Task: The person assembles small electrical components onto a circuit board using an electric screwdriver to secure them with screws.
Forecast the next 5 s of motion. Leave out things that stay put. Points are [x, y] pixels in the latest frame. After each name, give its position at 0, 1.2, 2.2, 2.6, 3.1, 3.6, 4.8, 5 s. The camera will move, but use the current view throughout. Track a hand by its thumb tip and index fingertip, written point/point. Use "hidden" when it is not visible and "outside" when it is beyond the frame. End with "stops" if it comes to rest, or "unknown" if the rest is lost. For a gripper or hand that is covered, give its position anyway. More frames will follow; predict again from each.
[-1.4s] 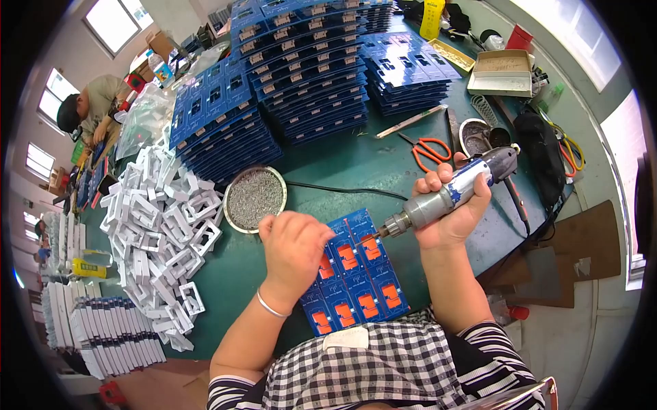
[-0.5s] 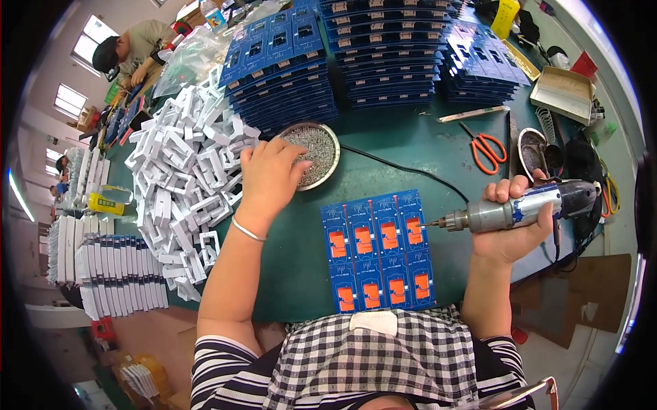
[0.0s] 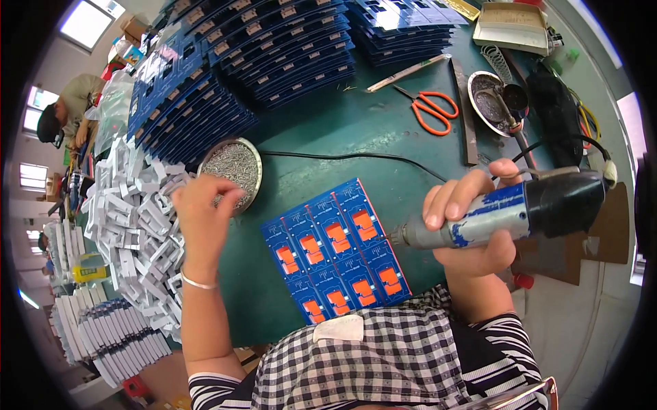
electric screwdriver: [508, 213] [507, 249] [452, 253] [349, 273] [460, 195] [442, 248] [360, 322] [347, 336]
left hand: [238, 193]/[233, 192] [356, 251]/[354, 245] [357, 268]/[354, 234] [341, 268]/[338, 233] [274, 205]/[269, 188] [241, 168]/[238, 167] [305, 301]/[299, 296] [305, 300]/[300, 295]
right hand: [515, 241]/[494, 150] [453, 296]/[469, 193] [366, 277]/[374, 208] [328, 306]/[311, 217] [491, 177]/[440, 129] [472, 254]/[423, 170] [344, 361]/[327, 217] [342, 377]/[310, 244]

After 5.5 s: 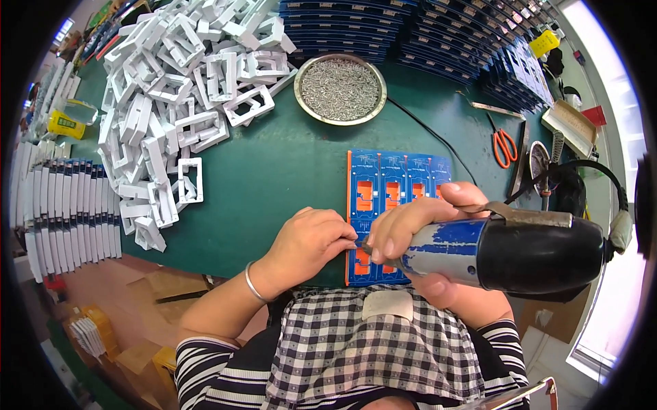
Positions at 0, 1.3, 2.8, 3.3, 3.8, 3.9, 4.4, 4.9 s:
electric screwdriver: [493, 253] [495, 208] [531, 267] [517, 267] [495, 270] [489, 269] [490, 225] [544, 251]
left hand: [350, 245]/[348, 236] [348, 218]/[352, 199] [362, 246]/[366, 238] [364, 246]/[366, 236] [367, 254]/[374, 231] [366, 255]/[376, 225] [356, 182]/[363, 161] [348, 94]/[345, 89]
right hand: [415, 257]/[410, 233] [482, 245]/[482, 151] [483, 305]/[515, 213] [448, 317]/[476, 199] [396, 293]/[440, 211] [393, 291]/[436, 212] [418, 272]/[439, 177] [525, 295]/[540, 189]

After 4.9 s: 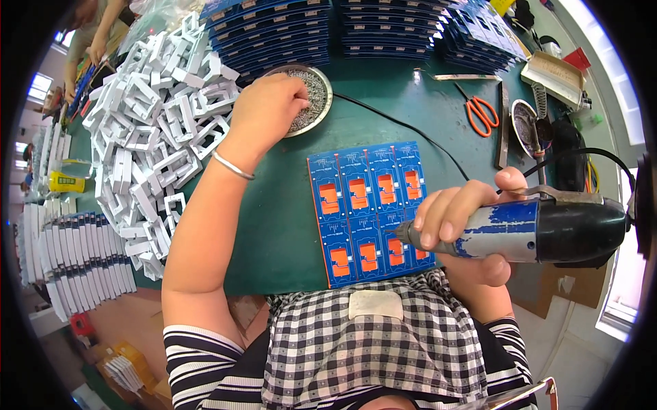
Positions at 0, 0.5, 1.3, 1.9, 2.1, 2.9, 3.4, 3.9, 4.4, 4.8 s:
electric screwdriver: [518, 231] [524, 234] [499, 254] [480, 249] [471, 254] [444, 244] [534, 219] [532, 225] [536, 224] [529, 221]
left hand: [302, 102]/[298, 98] [346, 248]/[345, 240] [348, 246]/[348, 237] [350, 245]/[348, 235] [351, 243]/[349, 235] [313, 197]/[314, 184] [298, 108]/[295, 103] [291, 109]/[288, 104] [345, 204]/[346, 199] [359, 240]/[364, 236]
right hand: [499, 287]/[503, 156] [468, 283]/[484, 171] [430, 309]/[444, 194] [396, 298]/[415, 190] [387, 294]/[405, 192] [352, 281]/[358, 202] [521, 246]/[516, 158] [507, 252]/[508, 169] [523, 250]/[516, 165] [522, 248]/[510, 161]

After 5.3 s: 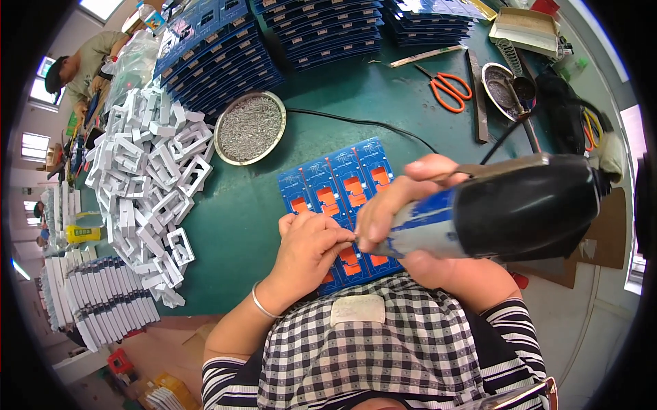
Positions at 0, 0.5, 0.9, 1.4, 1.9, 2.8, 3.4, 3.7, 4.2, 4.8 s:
electric screwdriver: [483, 213] [353, 259] [319, 227] [298, 236] [359, 187] [515, 202] [469, 206] [456, 209] [392, 219] [447, 150]
left hand: [342, 244]/[347, 241] [339, 248]/[348, 212] [356, 245]/[351, 202] [346, 243]/[345, 213] [317, 227]/[313, 218] [351, 245]/[352, 236] [352, 241]/[350, 232] [352, 242]/[349, 234] [311, 208]/[316, 193] [252, 132]/[253, 127]
right hand: [388, 271]/[410, 155] [316, 284]/[284, 202] [313, 272]/[291, 199] [307, 285]/[278, 211] [315, 259]/[293, 192] [429, 265]/[441, 138] [391, 267]/[380, 157] [366, 275]/[347, 174] [337, 274]/[304, 195] [398, 223]/[372, 128]

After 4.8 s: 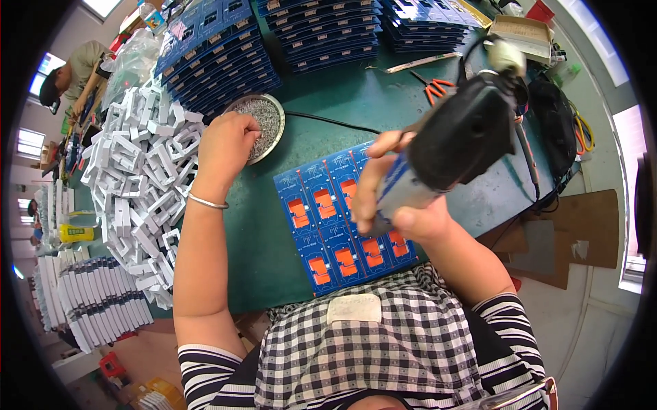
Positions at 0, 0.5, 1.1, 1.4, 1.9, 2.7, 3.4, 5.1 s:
electric screwdriver: [443, 152] [520, 196] [526, 195] [532, 201] [524, 208] [483, 215] [403, 223] [487, 210]
left hand: [249, 133]/[250, 129] [251, 130]/[248, 129] [311, 193]/[320, 187] [357, 236]/[365, 229] [366, 234]/[367, 230] [368, 234]/[365, 226] [259, 132]/[259, 125] [372, 231]/[373, 223]
right hand: [397, 222]/[372, 131] [475, 257]/[478, 150] [503, 230]/[486, 136] [483, 247]/[482, 144] [455, 264]/[457, 154] [398, 266]/[398, 173] [359, 276]/[331, 193] [407, 266]/[403, 164]

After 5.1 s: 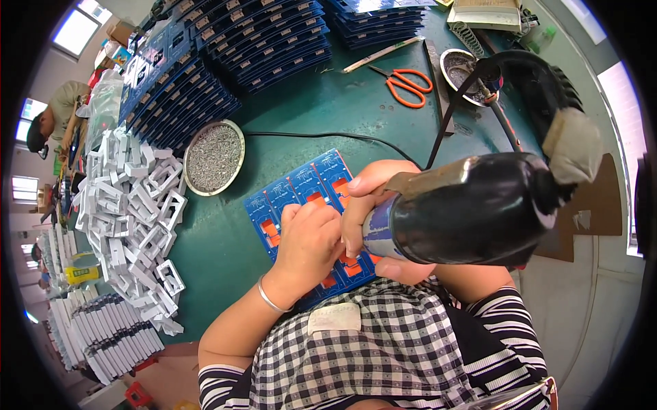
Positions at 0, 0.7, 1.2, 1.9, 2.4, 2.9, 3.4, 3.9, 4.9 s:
electric screwdriver: [452, 213] [323, 266] [470, 143] [523, 179] [514, 195] [484, 196] [433, 201] [443, 164] [524, 202]
left hand: [349, 240]/[347, 233] [236, 161]/[234, 154] [227, 162]/[225, 156] [356, 232]/[359, 225] [366, 227]/[368, 222] [364, 229]/[364, 222] [331, 207]/[338, 197] [227, 153]/[225, 149] [207, 155]/[196, 146]
right hand: [369, 282]/[349, 179] [327, 290]/[291, 222] [442, 215]/[392, 109] [486, 226]/[467, 110] [454, 258]/[443, 131] [390, 255]/[389, 149] [360, 262]/[344, 166] [381, 239]/[356, 152] [490, 250]/[467, 151]

